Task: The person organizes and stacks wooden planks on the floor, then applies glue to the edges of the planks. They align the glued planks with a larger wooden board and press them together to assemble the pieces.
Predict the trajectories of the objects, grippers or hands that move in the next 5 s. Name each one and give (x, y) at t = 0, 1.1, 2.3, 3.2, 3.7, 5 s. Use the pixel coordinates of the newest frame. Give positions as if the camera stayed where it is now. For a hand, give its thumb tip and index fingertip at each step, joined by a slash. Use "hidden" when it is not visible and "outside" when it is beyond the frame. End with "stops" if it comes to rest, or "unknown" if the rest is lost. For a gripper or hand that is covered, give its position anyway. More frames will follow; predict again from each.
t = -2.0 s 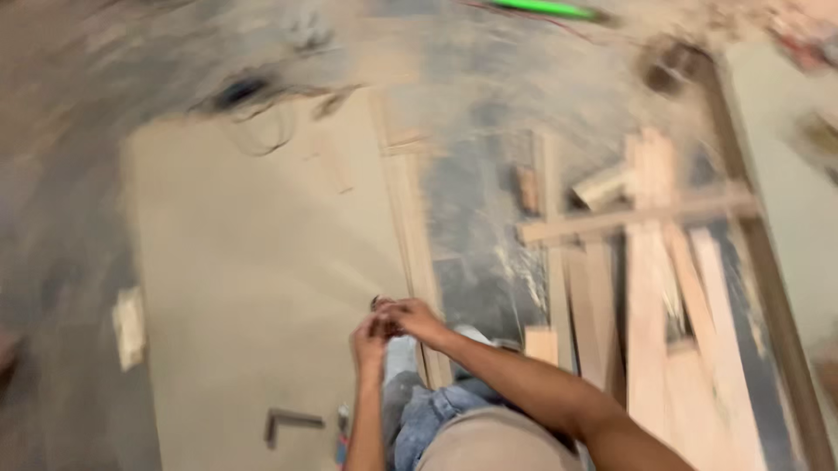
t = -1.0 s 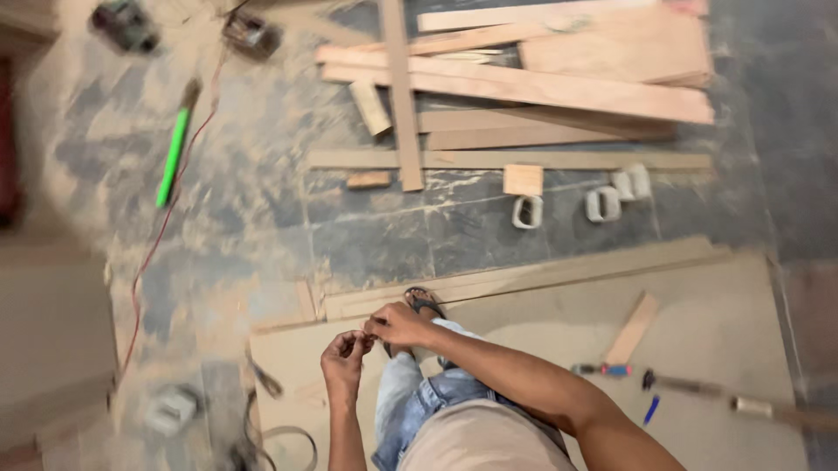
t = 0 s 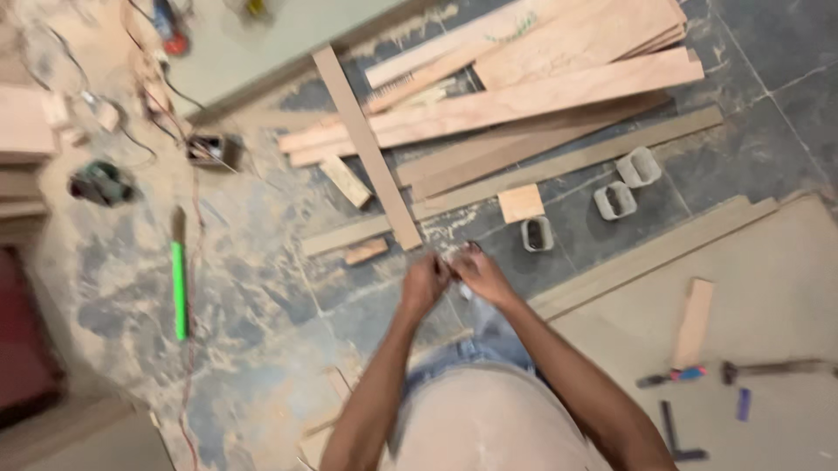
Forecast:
wide plywood panel: (576, 39) (576, 39) (576, 39) (576, 39) (576, 39) (527, 44)
long narrow plywood strips: (495, 109) (495, 109) (495, 109) (485, 133) (477, 142) (523, 35)
left hand: (447, 269)/(440, 274) outside outside (472, 64)/(474, 68) (465, 70)/(467, 75) (460, 96)/(470, 101)
right hand: (452, 261)/(453, 268) outside outside (467, 121)/(482, 145) (467, 138)/(478, 152) (487, 53)/(490, 61)

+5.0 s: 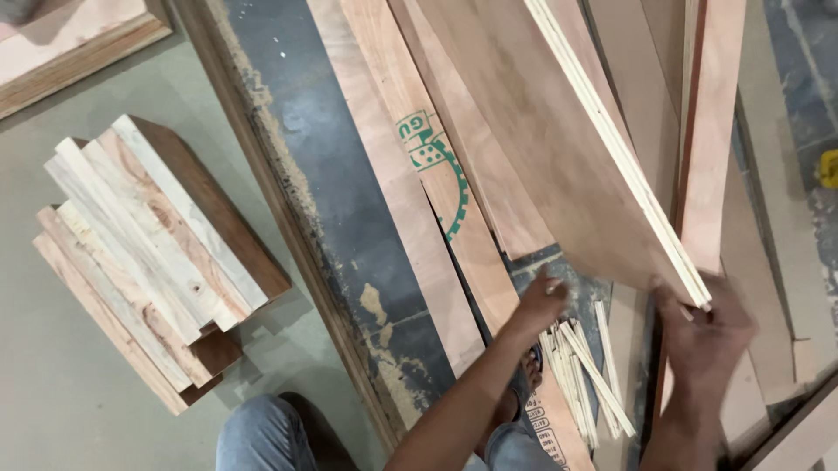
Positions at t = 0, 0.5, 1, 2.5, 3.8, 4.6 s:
wide plywood panel: (563, 144) (457, 179) outside outside outside outside
left hand: (566, 297)/(556, 270) (367, 366)/(375, 347) (374, 376)/(407, 375) outside outside outside
right hand: (660, 282)/(687, 272) (608, 233)/(639, 203) (548, 447)/(578, 388) (49, 466)/(75, 455) (99, 453)/(91, 416) (105, 424)/(88, 399)

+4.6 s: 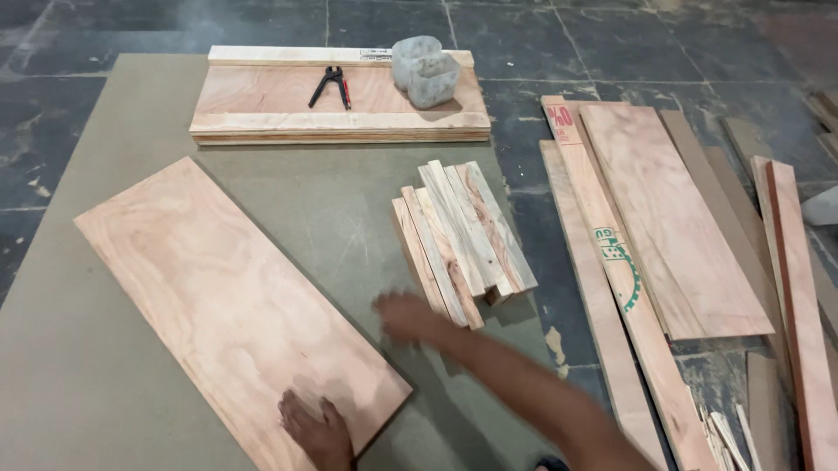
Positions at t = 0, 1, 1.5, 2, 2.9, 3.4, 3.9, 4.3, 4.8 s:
short wooden plank with reddish grain: (418, 259) (418, 259) (399, 273) (402, 266) (402, 267) (400, 266) (404, 273) (400, 272) (400, 301)
left hand: (327, 399)/(291, 392) (394, 444)/(356, 435) (387, 422)/(353, 405) unknown
right hand: (387, 330)/(378, 309) (425, 331)/(413, 300) (410, 346)/(421, 302) (418, 346)/(424, 302) (412, 348)/(427, 299) (409, 352)/(423, 301) (411, 347)/(427, 298) (408, 350)/(420, 298) (426, 366)/(432, 335)

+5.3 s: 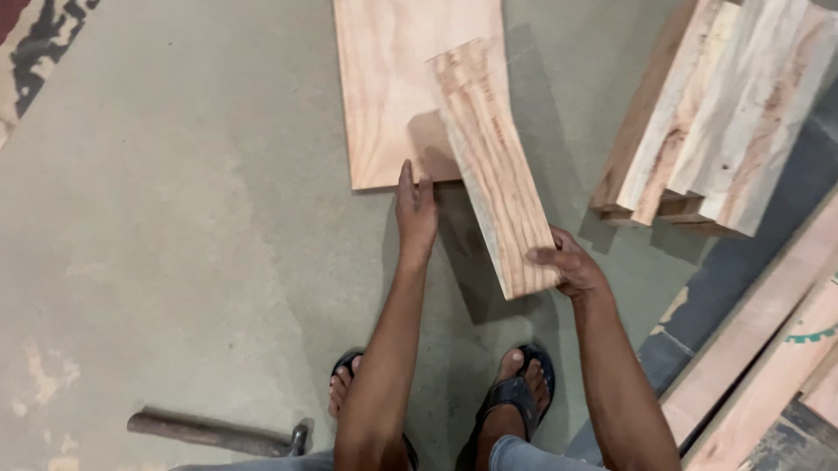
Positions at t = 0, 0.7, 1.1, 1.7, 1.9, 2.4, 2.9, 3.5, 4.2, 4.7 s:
short wooden plank with reddish grain: (495, 170) (422, 215) (421, 221) (451, 214) (452, 219) (457, 215) (451, 231) (446, 209) stops
left hand: (425, 175)/(409, 159) (320, 242)/(362, 204) (308, 237)/(330, 213) (335, 229)/(321, 215) (362, 231)/(342, 220) (344, 241)/(337, 231) (348, 239)/(339, 230) (347, 213)/(333, 210) (357, 211)/(332, 207) (340, 218)/(331, 203)
right hand: (532, 253)/(517, 225) (502, 229)/(511, 203) (500, 238)/(508, 213) (534, 208)/(553, 191) (529, 208)/(548, 197) (536, 218)/(566, 198) (542, 209)/(552, 207) (545, 180)/(554, 213) (547, 178)/(543, 204) (528, 212)/(542, 196)

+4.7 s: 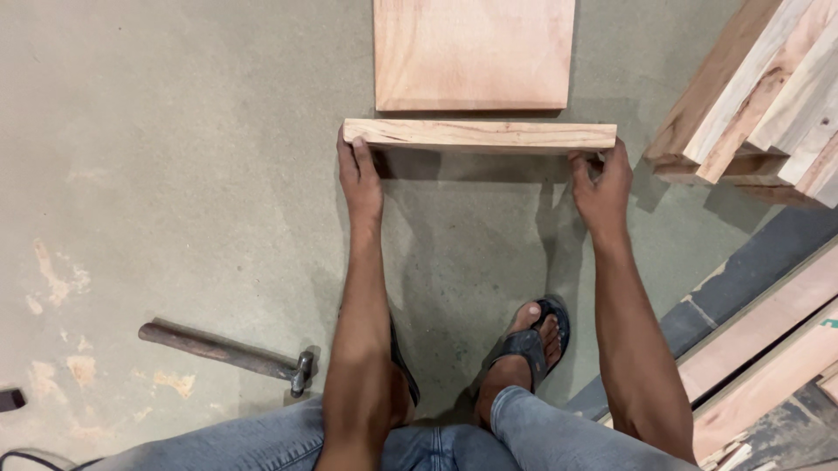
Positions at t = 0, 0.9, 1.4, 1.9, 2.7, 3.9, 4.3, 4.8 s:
short wooden plank with reddish grain: (479, 136) (474, 161) (466, 148) (466, 147) (473, 144) (463, 146) stops
short wooden plank with pale face and knot: (720, 79) (720, 79) (720, 79) (720, 79) (720, 79) (646, 89) (596, 107) (647, 100)
left hand: (360, 137)/(351, 121) (354, 161)/(351, 143) (356, 164)/(339, 145) (353, 156)/(349, 140) (525, 192)/(538, 144) (536, 172)/(538, 157) (570, 197)/(565, 167) (613, 199)/(623, 157)
right hand: (575, 151)/(594, 134) (587, 164)/(591, 149) (580, 160)/(585, 137) (580, 161)/(584, 138) (620, 160)/(708, 129) (680, 167)/(626, 137) (593, 178)/(573, 169) (648, 170)/(610, 150)

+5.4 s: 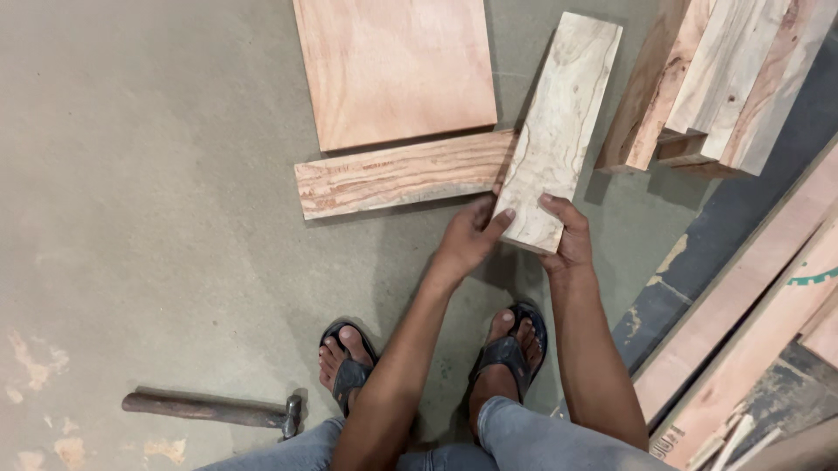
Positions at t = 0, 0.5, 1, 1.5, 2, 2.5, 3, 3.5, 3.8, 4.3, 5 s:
short wooden plank with pale face and knot: (559, 133) (563, 118) (555, 124) (487, 147) (445, 193) (415, 181) (425, 139) (423, 118) (419, 109) (359, 83) (181, 60)
left hand: (511, 210)/(502, 197) (543, 237)/(517, 206) (528, 243)/(505, 217) (495, 217)/(485, 182) (414, 180)/(420, 187) (367, 185)/(379, 186) (401, 187)/(395, 175) (395, 181)/(396, 167) (456, 177)/(457, 167) (348, 143)/(333, 73) (223, 90)/(172, 44)
right hand: (550, 194)/(525, 173) (572, 171)/(542, 167) (563, 167)/(534, 165) (538, 190)/(534, 192) (488, 199)/(500, 190) (495, 218)/(515, 145) (507, 146)/(537, 104) (525, 133)/(538, 105) (523, 124)/(537, 90) (452, 51)/(457, 35) (449, 75)/(492, 39)

